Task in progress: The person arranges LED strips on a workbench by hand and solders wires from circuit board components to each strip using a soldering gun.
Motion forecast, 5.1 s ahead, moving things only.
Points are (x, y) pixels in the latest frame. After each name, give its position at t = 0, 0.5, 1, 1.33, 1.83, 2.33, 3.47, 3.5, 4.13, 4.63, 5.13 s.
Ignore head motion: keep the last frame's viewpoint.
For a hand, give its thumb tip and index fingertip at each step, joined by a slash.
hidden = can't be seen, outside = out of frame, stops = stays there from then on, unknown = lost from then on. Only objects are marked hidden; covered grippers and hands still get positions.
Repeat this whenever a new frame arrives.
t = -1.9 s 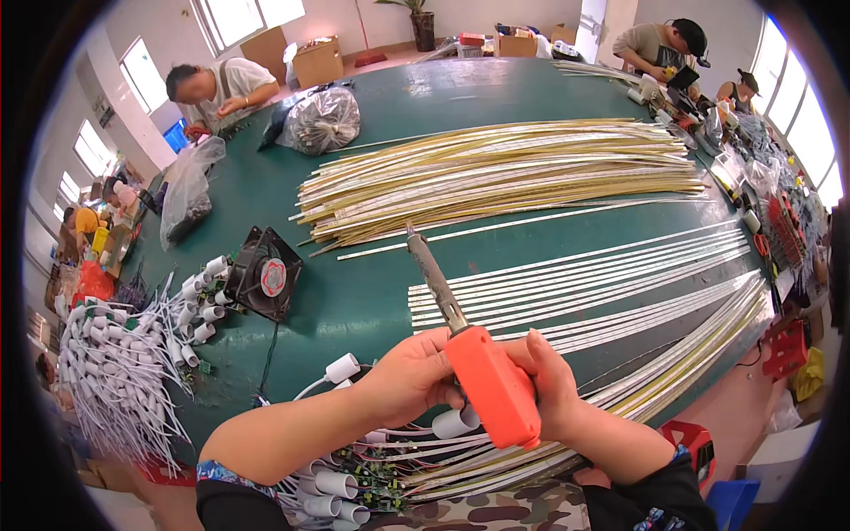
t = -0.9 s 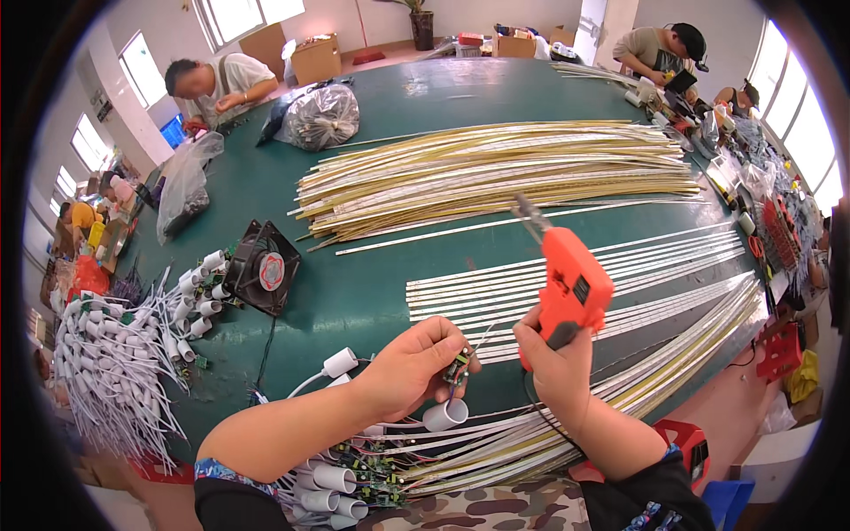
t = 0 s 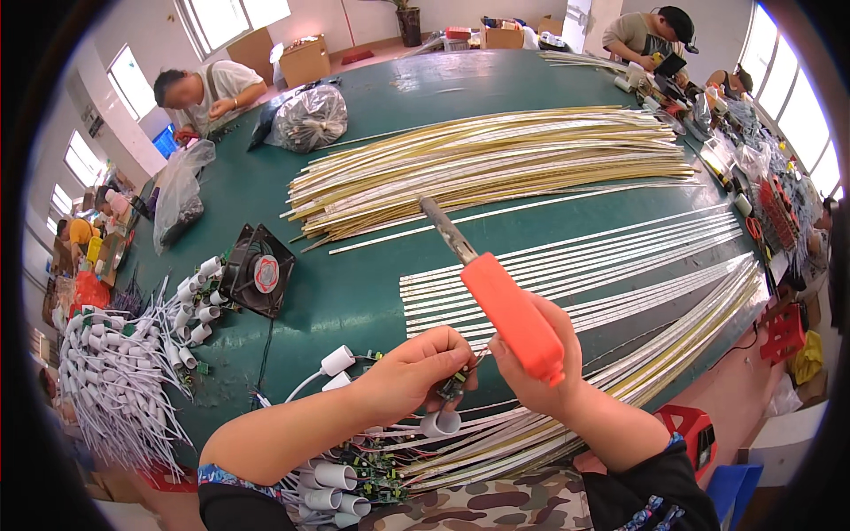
orange soldering gun: (510, 311) (536, 267) (581, 287) (563, 312) (550, 324) (548, 326) (500, 378) (500, 379) (524, 352) (525, 343) (527, 340)
circuit board with white end cap and wires: (452, 385) (433, 368) (322, 331) (378, 339) (386, 331) (375, 335) (405, 349) stops
left hand: (465, 350)/(468, 357) (450, 374)/(452, 341) (332, 337)/(321, 317) (384, 342)/(375, 334) (381, 336)/(381, 330) (390, 340)/(388, 335) (392, 358)/(400, 351) stops
right hand: (501, 341)/(516, 305) (508, 327)/(516, 309) (545, 347)/(551, 312) (534, 368)/(536, 353) (526, 380)/(522, 355) (529, 385)/(522, 348) (504, 413)/(494, 369) (504, 413)/(495, 369) (520, 400)/(512, 367) (523, 384)/(518, 354) (525, 381)/(519, 354)

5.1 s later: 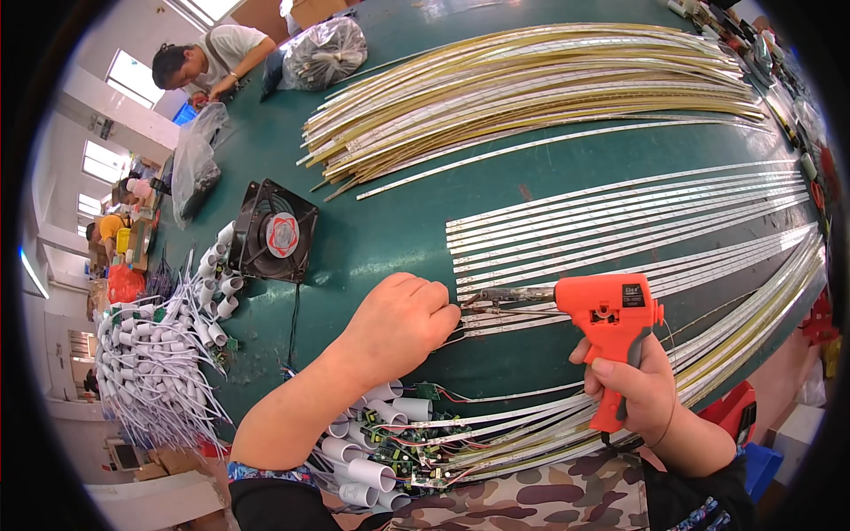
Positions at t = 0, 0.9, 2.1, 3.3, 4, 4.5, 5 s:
orange soldering gun: (604, 309) (612, 308) (622, 305) (612, 308) (586, 333) (598, 330) (603, 325)
right hand: (600, 365)/(593, 324) (605, 371)/(600, 327) (615, 372)/(609, 319) (606, 375)/(600, 323) (579, 393)/(575, 352) (592, 388)/(582, 347) (595, 391)/(590, 327)

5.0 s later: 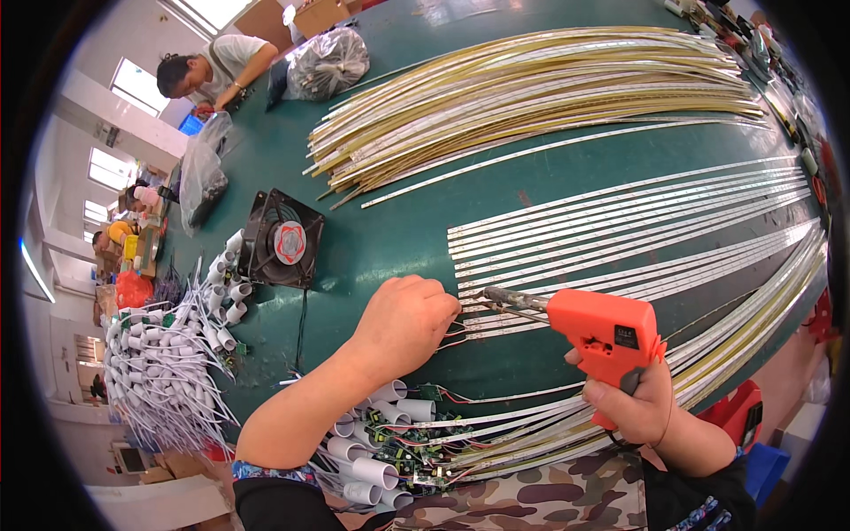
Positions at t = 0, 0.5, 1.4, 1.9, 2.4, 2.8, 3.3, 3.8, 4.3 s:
orange soldering gun: (600, 327) (605, 326) (612, 323) (592, 337) (584, 340) (580, 344) (584, 346) (602, 331) (611, 330)
right hand: (593, 392)/(588, 329) (600, 387)/(590, 336) (604, 385)/(595, 329) (589, 392)/(581, 334) (583, 393)/(575, 348) (577, 399)/(575, 352) (579, 401)/(576, 347) (598, 394)/(590, 331) (603, 392)/(598, 325)

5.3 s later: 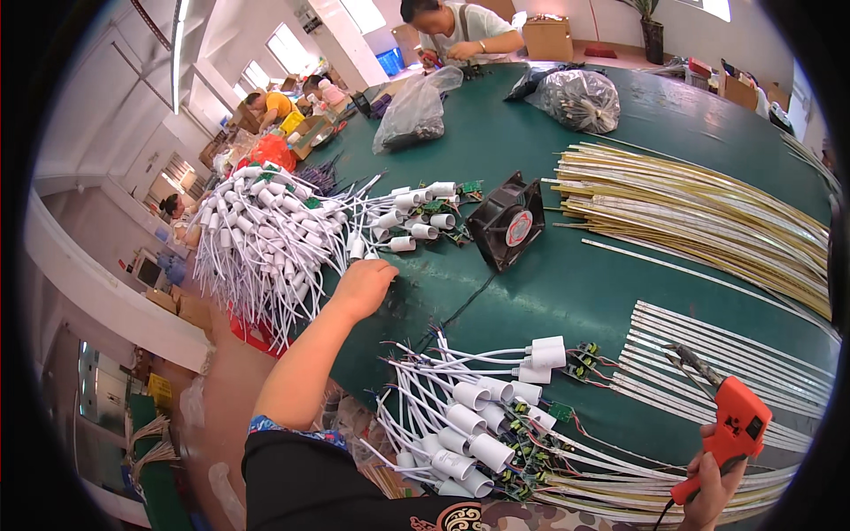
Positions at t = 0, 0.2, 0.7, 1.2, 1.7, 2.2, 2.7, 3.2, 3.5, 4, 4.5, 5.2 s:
orange soldering gun: (737, 418) (751, 415) (687, 398) (673, 429) (760, 366) (771, 367) (764, 393) (753, 401) (749, 403) (722, 423) (683, 431) (670, 434)
circuit board with white end cap and wires: (377, 263) (433, 283) (684, 397) (657, 427) (680, 410) (699, 369) (613, 331) (628, 327) (633, 331) (631, 352) stops
left hand: (386, 285)/(398, 272) (431, 297)/(447, 267) (670, 367)/(684, 374) (690, 380)/(683, 383) (683, 383)/(679, 392) (666, 380)/(671, 361) (590, 340)/(593, 323) (602, 331)/(610, 321) (602, 331)/(613, 326) (600, 350)/(613, 350) (598, 359)/(608, 356) (598, 359)/(606, 356)
right hand: (707, 456)/(727, 418) (726, 448)/(738, 413) (654, 423)/(709, 372) (658, 427)/(722, 399) (704, 392)/(713, 386) (725, 390)/(738, 384) (713, 428)/(732, 405) (702, 434)/(719, 409) (698, 439)/(713, 415) (684, 459)/(702, 417) (661, 465)/(671, 434) (646, 470)/(666, 428)

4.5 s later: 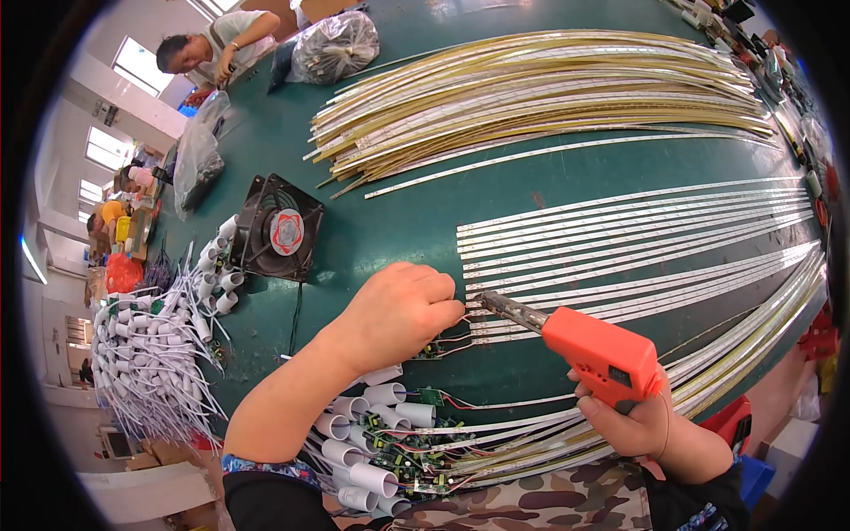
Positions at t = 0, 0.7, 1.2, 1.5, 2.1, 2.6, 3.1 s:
orange soldering gun: (598, 352) (582, 363) (586, 362) (594, 356) (605, 348) (609, 345) (594, 351)
right hand: (590, 403)/(583, 363) (575, 415)/(571, 361) (579, 407)/(579, 377) (587, 404)/(583, 367) (595, 400)/(593, 342) (599, 397)/(599, 332) (582, 404)/(587, 353)

